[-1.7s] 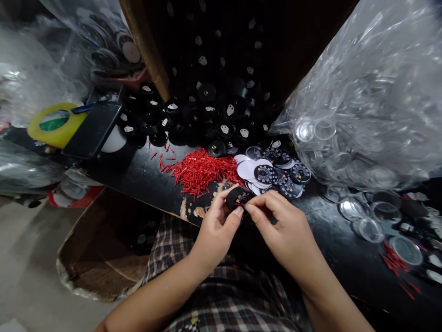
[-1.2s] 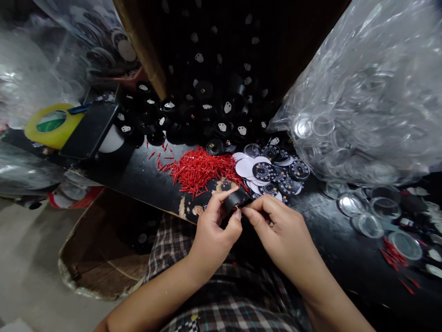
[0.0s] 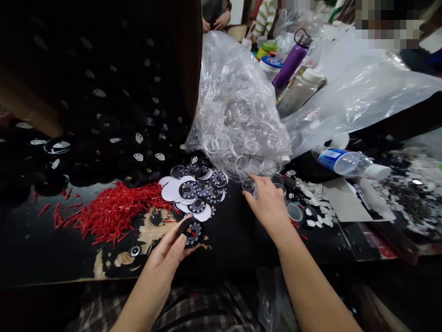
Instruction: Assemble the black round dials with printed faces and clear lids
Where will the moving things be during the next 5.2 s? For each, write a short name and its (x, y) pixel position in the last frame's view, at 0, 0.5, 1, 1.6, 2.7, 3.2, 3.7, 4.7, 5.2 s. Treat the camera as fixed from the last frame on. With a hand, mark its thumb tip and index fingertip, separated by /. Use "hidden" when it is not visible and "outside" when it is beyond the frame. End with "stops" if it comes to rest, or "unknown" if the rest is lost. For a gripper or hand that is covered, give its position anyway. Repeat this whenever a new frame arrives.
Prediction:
clear round lid: (249, 187) (254, 188) (188, 226) hidden hidden hidden hidden hidden hidden
left hand: (183, 230)/(188, 216) (184, 228)/(191, 218) (188, 224)/(196, 211) unknown
right hand: (249, 190)/(250, 175) (252, 188)/(249, 181) (199, 223)/(191, 210) (149, 211)/(159, 224) (137, 79)/(145, 76) (128, 82)/(137, 80) unknown

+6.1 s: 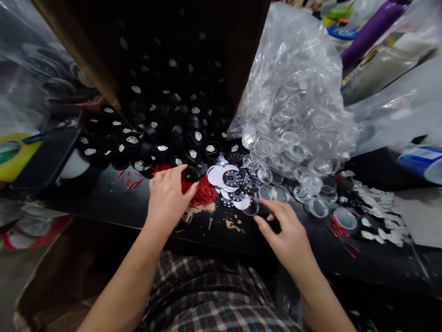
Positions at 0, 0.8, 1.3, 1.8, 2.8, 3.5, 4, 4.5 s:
black round dial casing: (191, 175) (207, 212) (201, 205) (200, 208) (206, 228) (188, 208) (189, 210) (203, 205)
printed dial face: hidden (232, 179) (235, 189) (224, 201) (208, 231) (189, 207) (190, 210) (205, 206)
left hand: (195, 183)/(185, 167) (195, 206)/(207, 196) (189, 199)/(210, 197) (191, 204)/(200, 197) (209, 231)/(212, 215) (187, 208)/(190, 201) (188, 211)/(188, 195) (205, 212)/(205, 199)
right hand: (258, 215)/(258, 200) (230, 182)/(232, 168) (242, 185)/(238, 188) (233, 193)/(228, 192) (213, 225)/(214, 220) (208, 202)/(210, 207) (211, 209)/(215, 218) (211, 211)/(212, 219)

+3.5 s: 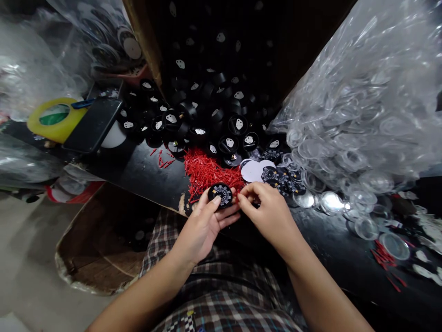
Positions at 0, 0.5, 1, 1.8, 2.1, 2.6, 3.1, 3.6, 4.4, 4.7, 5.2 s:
black round dial casing: (220, 196) (224, 199) (240, 196) (243, 200) (247, 199) (262, 212) (260, 207) (248, 218) hidden hidden hidden
printed dial face: (221, 196) (225, 199) (243, 198) hidden hidden (265, 214) (261, 208) hidden hidden hidden hidden
small red needle: (236, 196) (243, 204) (243, 202) hidden hidden (266, 214) hidden hidden hidden hidden hidden
clear round lid: hidden hidden hidden hidden (325, 196) (316, 200) (267, 207) (255, 216) hidden hidden hidden
black round dial casing: hidden hidden hidden hidden hidden hidden hidden hidden (221, 145) (248, 194) (245, 211)
left hand: (220, 196)/(222, 189) (223, 199)/(223, 183) (243, 205)/(243, 191) (241, 206)/(241, 186) (245, 206)/(242, 189) (258, 209)/(262, 198) (268, 208)/(271, 196) (255, 228)/(256, 203) (231, 151)/(228, 129) (246, 201)/(245, 175) (237, 199)/(245, 199)
right hand: (240, 195)/(241, 200) (249, 203)/(251, 213) (249, 205)/(249, 213) (249, 205)/(245, 206) (259, 206)/(255, 209) (313, 199)/(312, 192) (277, 206)/(268, 192) (256, 197)/(251, 215) (244, 209)/(240, 217) (253, 195)/(250, 193) (282, 189)/(284, 184)

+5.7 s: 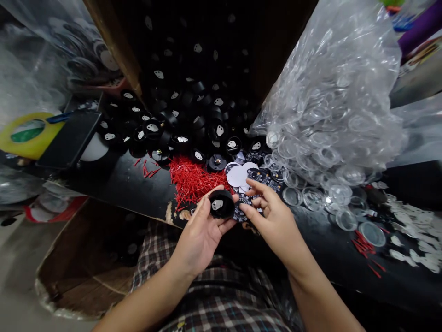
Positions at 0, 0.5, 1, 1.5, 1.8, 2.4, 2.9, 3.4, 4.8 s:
black round dial casing: (221, 204) (234, 199) (235, 206) (225, 227) (219, 223) (196, 213) (210, 205) (223, 201) (233, 206)
printed dial face: (244, 207) (266, 192) (243, 212) (226, 231) (218, 226) (194, 213) (209, 206) (224, 204) hidden
small red needle: hidden hidden hidden hidden hidden (218, 200) (229, 206) (226, 205) hidden
left hand: (208, 196)/(222, 190) (227, 195)/(234, 186) (237, 208)/(240, 193) (229, 232)/(233, 215) (223, 229)/(226, 213) (202, 213)/(201, 203) (214, 205)/(208, 187) (226, 210)/(225, 198) (231, 211)/(227, 198)
right hand: (243, 204)/(243, 185) (271, 191)/(270, 190) (244, 201)/(249, 206) (234, 227)/(230, 218) (225, 221)/(221, 214) (220, 199)/(221, 202) (235, 208)/(235, 213) (232, 210)/(231, 215) (243, 210)/(240, 215)

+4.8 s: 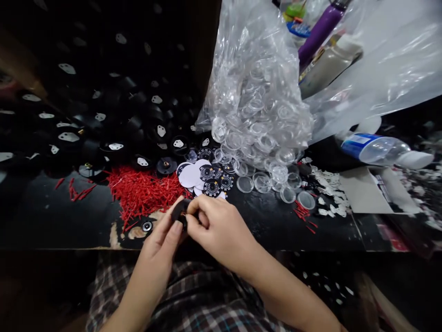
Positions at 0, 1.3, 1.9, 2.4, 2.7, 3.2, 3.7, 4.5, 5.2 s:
black round dial casing: (182, 212) (176, 211) (182, 210) (188, 209) (189, 210) (189, 211) (194, 210) (204, 226) (48, 307)
printed dial face: hidden (176, 211) (182, 210) (188, 209) (189, 210) (189, 211) (194, 210) (205, 228) hidden
small red needle: hidden (176, 210) (182, 209) (188, 210) (189, 210) (189, 212) hidden hidden hidden
clear round lid: (245, 184) (183, 207) (196, 211) (291, 270) hidden hidden hidden hidden hidden
clear round lid: (262, 183) (262, 183) (262, 183) (262, 183) (262, 183) (263, 183) (196, 209) (207, 226) hidden
left hand: (180, 218)/(179, 204) (164, 212)/(176, 204) (169, 211)/(180, 203) (177, 205)/(191, 201) (178, 205)/(190, 201) (179, 209)/(190, 202) (186, 212)/(194, 207) (210, 231)/(209, 203) (88, 284)/(79, 261)
right hand: (191, 214)/(190, 220) (204, 204)/(201, 190) (217, 207)/(213, 194) (293, 268)/(288, 267) (282, 250)/(269, 250) (264, 178)/(258, 171) (204, 225)/(193, 211) (211, 199)/(204, 212) (171, 218)/(168, 225)

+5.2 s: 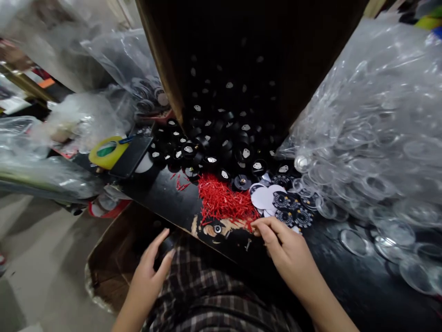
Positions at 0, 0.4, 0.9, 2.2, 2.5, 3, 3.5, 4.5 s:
black round dial casing: hidden (188, 176) (186, 175) (240, 230) (246, 229) (249, 228) (252, 237) (228, 221)
printed dial face: hidden hidden hidden (286, 205) (275, 230) (256, 232) (255, 243) (229, 221)
left hand: (182, 248)/(179, 229) (195, 176)/(191, 165) (192, 182)/(186, 170) (230, 219)/(245, 220) (234, 217)/(249, 217) (249, 229)/(253, 215) (257, 245)/(260, 228) (228, 222)/(233, 219)
right hand: (251, 228)/(244, 233) (245, 243)/(241, 252) (236, 244)/(234, 253) (298, 214)/(296, 213) (282, 230)/(273, 215) (263, 226)/(256, 220) (258, 236)/(266, 235) (250, 229)/(250, 231)

